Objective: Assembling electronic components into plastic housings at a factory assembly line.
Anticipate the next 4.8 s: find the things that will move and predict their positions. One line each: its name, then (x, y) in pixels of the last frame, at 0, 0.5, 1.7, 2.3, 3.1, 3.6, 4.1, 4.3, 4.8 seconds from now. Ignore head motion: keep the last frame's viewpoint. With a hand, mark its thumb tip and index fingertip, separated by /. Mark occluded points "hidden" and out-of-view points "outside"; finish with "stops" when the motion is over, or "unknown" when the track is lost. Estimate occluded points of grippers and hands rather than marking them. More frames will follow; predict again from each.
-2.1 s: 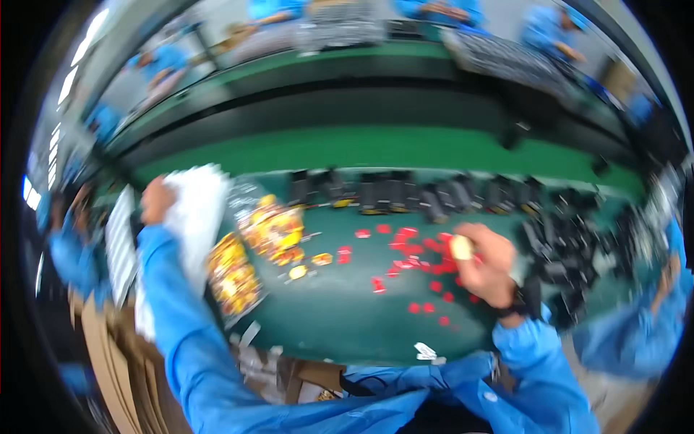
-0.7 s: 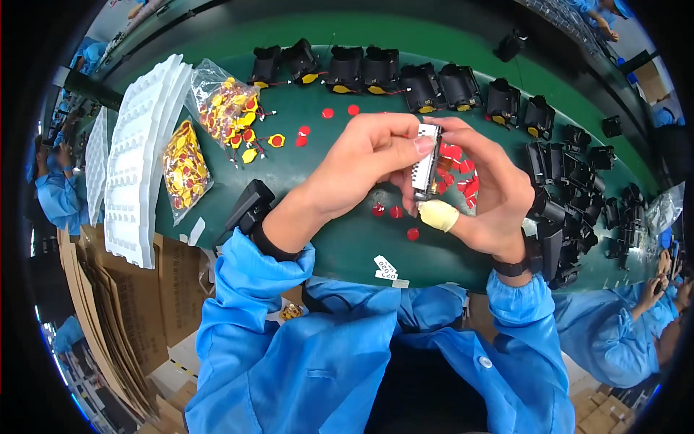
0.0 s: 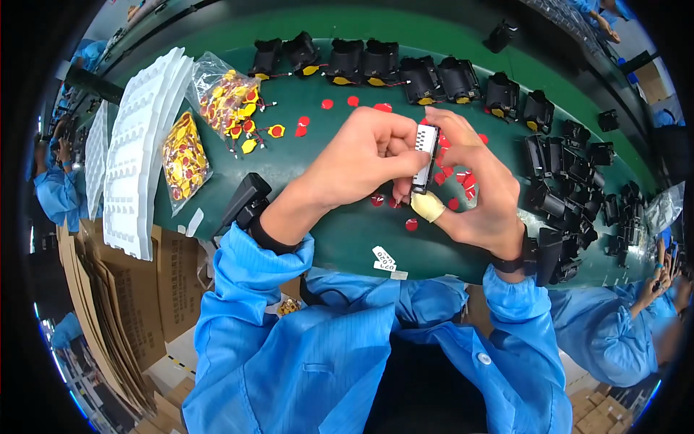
black plastic housing: (266, 58) (266, 58) (405, 111) (431, 175) (425, 165) (420, 156) (456, 146) (475, 142) (472, 152)
slim black print head module: (429, 161) (420, 175) (531, 137) (463, 168) (462, 163) (450, 160) hidden hidden hidden
white printed paper strip: (424, 150) (420, 149) hidden hidden (392, 154) stops
left hand: (428, 157)/(424, 167) (421, 169)/(416, 177) (385, 144)/(412, 66) (405, 193)/(442, 130) (419, 193)/(430, 123) (416, 185)/(412, 129) (440, 190)/(449, 169) (443, 208)/(472, 149) (438, 171)/(466, 133)
right hand: (422, 188)/(445, 161) (426, 190)/(435, 166) (535, 188)/(526, 90) (463, 207)/(460, 133) (456, 204)/(456, 132) (450, 197)/(448, 134) (449, 157)/(462, 141) (458, 154)/(482, 139) (463, 149)/(492, 133)

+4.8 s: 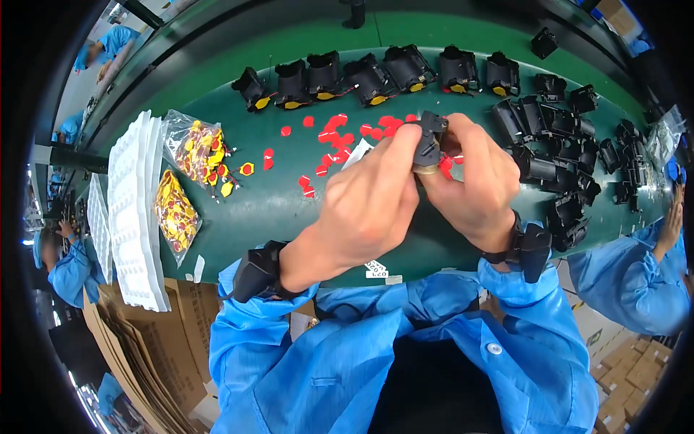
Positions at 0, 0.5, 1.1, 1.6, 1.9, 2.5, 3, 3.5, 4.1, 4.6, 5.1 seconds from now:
black plastic housing: (427, 141) (407, 159) (242, 35) (223, 53) (211, 65) stops
black plastic housing: (354, 13) (354, 13) (354, 13) (354, 13) outside (269, 164) (270, 197) stops
yellow wired coin battery: hidden hidden hidden hidden hidden hidden hidden (320, 175) (384, 140) (385, 141) (485, 75)
left hand: (401, 169)/(413, 124) (392, 167)/(392, 128) (238, 40)/(236, 29) outside (360, 3)/outside (290, 189)/(283, 180) (236, 186)/(229, 181) (301, 201)/(285, 206) (380, 166)/(378, 168) (379, 165)/(377, 176) (413, 182)/(387, 179)
right hand: (422, 140)/(445, 115) (420, 145)/(430, 143) (454, 108)/(447, 113) (454, 107)/(449, 109) (474, 94)/(468, 96) (441, 119)/(439, 111) (368, 160)/(362, 149) (372, 176)/(363, 169) (408, 135)/(398, 166) (411, 137)/(399, 167) (506, 81)/(478, 92)

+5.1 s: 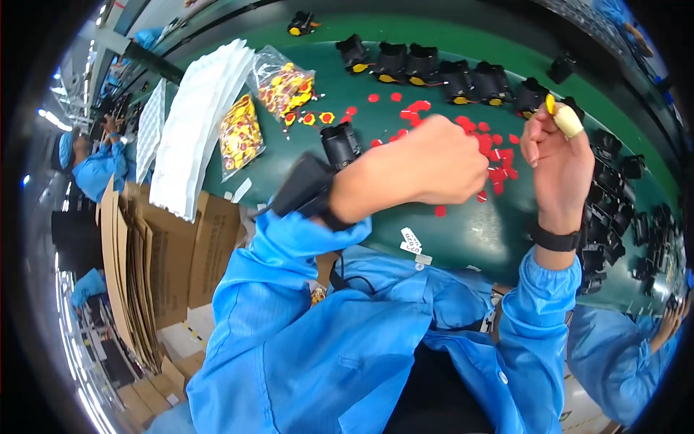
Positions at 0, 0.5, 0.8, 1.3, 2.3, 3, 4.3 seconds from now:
black plastic housing: (340, 145) (397, 121) (447, 138) (443, 148) (329, 39) (319, 56) (319, 56)
yellow wired coin battery: (551, 104) (495, 125) (454, 152) (452, 163) hidden (322, 69) (322, 69)
left hand: (466, 179)/(445, 169) (405, 148)/(406, 142) (450, 167)/(446, 152) (445, 182)/(447, 153) (341, 58)/(340, 45) (335, 130)/(340, 124) (458, 135)/(461, 131)
right hand: (567, 113)/(542, 115) (511, 137)/(505, 124) (471, 154)/(470, 149) (466, 169)/(467, 161) (514, 140)/(532, 91) (492, 141)/(491, 117) (484, 151)/(471, 160)

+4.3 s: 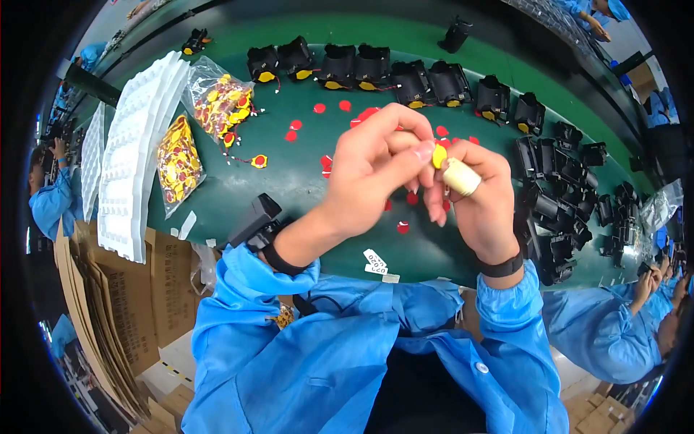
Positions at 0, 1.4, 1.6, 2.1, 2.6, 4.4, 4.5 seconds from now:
black plastic housing: (455, 35) (455, 35) (460, 22) (441, 148) (433, 139) (283, 97) (283, 97)
yellow wired coin battery: (439, 156) (468, 117) (462, 116) (432, 163) (434, 166) (292, 113) (292, 113)
left hand: (425, 149)/(427, 143) (435, 8)/(405, 8) (450, 28)/(439, 33) (432, 180)/(438, 152) (435, 184)/(441, 159) unknown
right hand: (451, 163)/(437, 173) (487, 133)/(479, 138) (483, 133)/(475, 133) (456, 172)/(456, 172) (447, 178)/(452, 172) (448, 150)/(449, 143) (452, 152)/(453, 147)

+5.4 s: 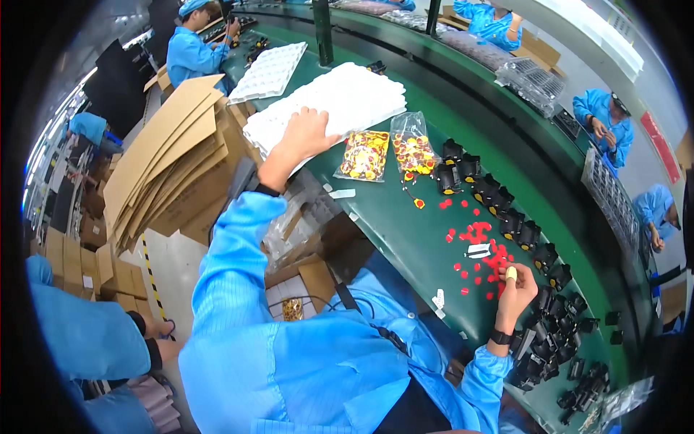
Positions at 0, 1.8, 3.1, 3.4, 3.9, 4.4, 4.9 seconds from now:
slim black print head module: hidden hidden hidden hidden hidden (498, 228) (504, 256)
white printed paper strip: hidden hidden hidden hidden hidden (498, 212) (511, 244)
stack of white module trays: hidden (371, 102) (331, 125) (340, 133) (344, 126) stops
right hand: (510, 271)/(510, 266) (517, 277)/(518, 271) (493, 276)/(492, 268) (491, 275)/(489, 267) (510, 276)/(509, 267) (505, 251)/(506, 228) (501, 265)/(517, 246)

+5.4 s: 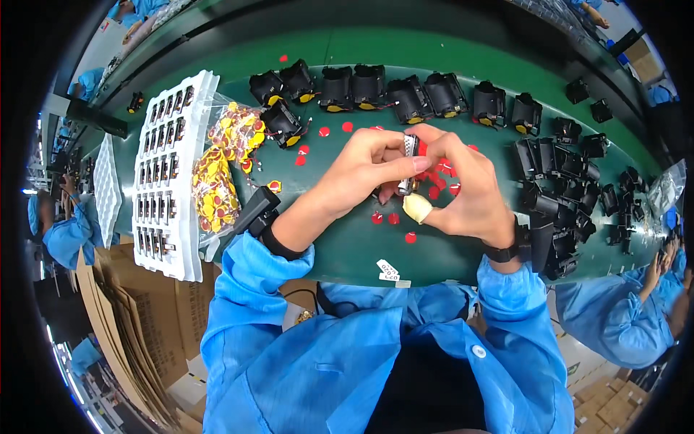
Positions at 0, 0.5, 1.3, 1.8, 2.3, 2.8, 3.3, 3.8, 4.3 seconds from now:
black plastic housing: (282, 123) (282, 123) (282, 123) (283, 125) (346, 127) (420, 174) (419, 178) (415, 181) (423, 171)
slim black print head module: (412, 166) (414, 170) (423, 151) (444, 140) (461, 145) (442, 168) (443, 169) (426, 173) (431, 153)
white printed paper strip: (409, 157) (408, 165) (381, 172) (389, 170) (389, 170) hidden hidden hidden hidden
yellow wired coin battery: (292, 140) (292, 140) (292, 140) (292, 143) (345, 132) (414, 123) (408, 124) (407, 125) hidden
left hand: (419, 159)/(417, 164) (411, 168)/(414, 176) (391, 172)/(386, 180) (277, 111)/(262, 125) (346, 154)/(327, 94) (400, 202)/(420, 141) (397, 202)/(412, 141) (393, 198)/(411, 139) (398, 191)/(416, 135)
right hand: (417, 195)/(432, 156) (418, 201)/(433, 172) (427, 177)/(436, 152) (439, 169)/(462, 130) (459, 173)/(475, 126) (445, 212)/(459, 135) (448, 213)/(459, 137) (432, 207)/(423, 152) (435, 168)/(436, 143)

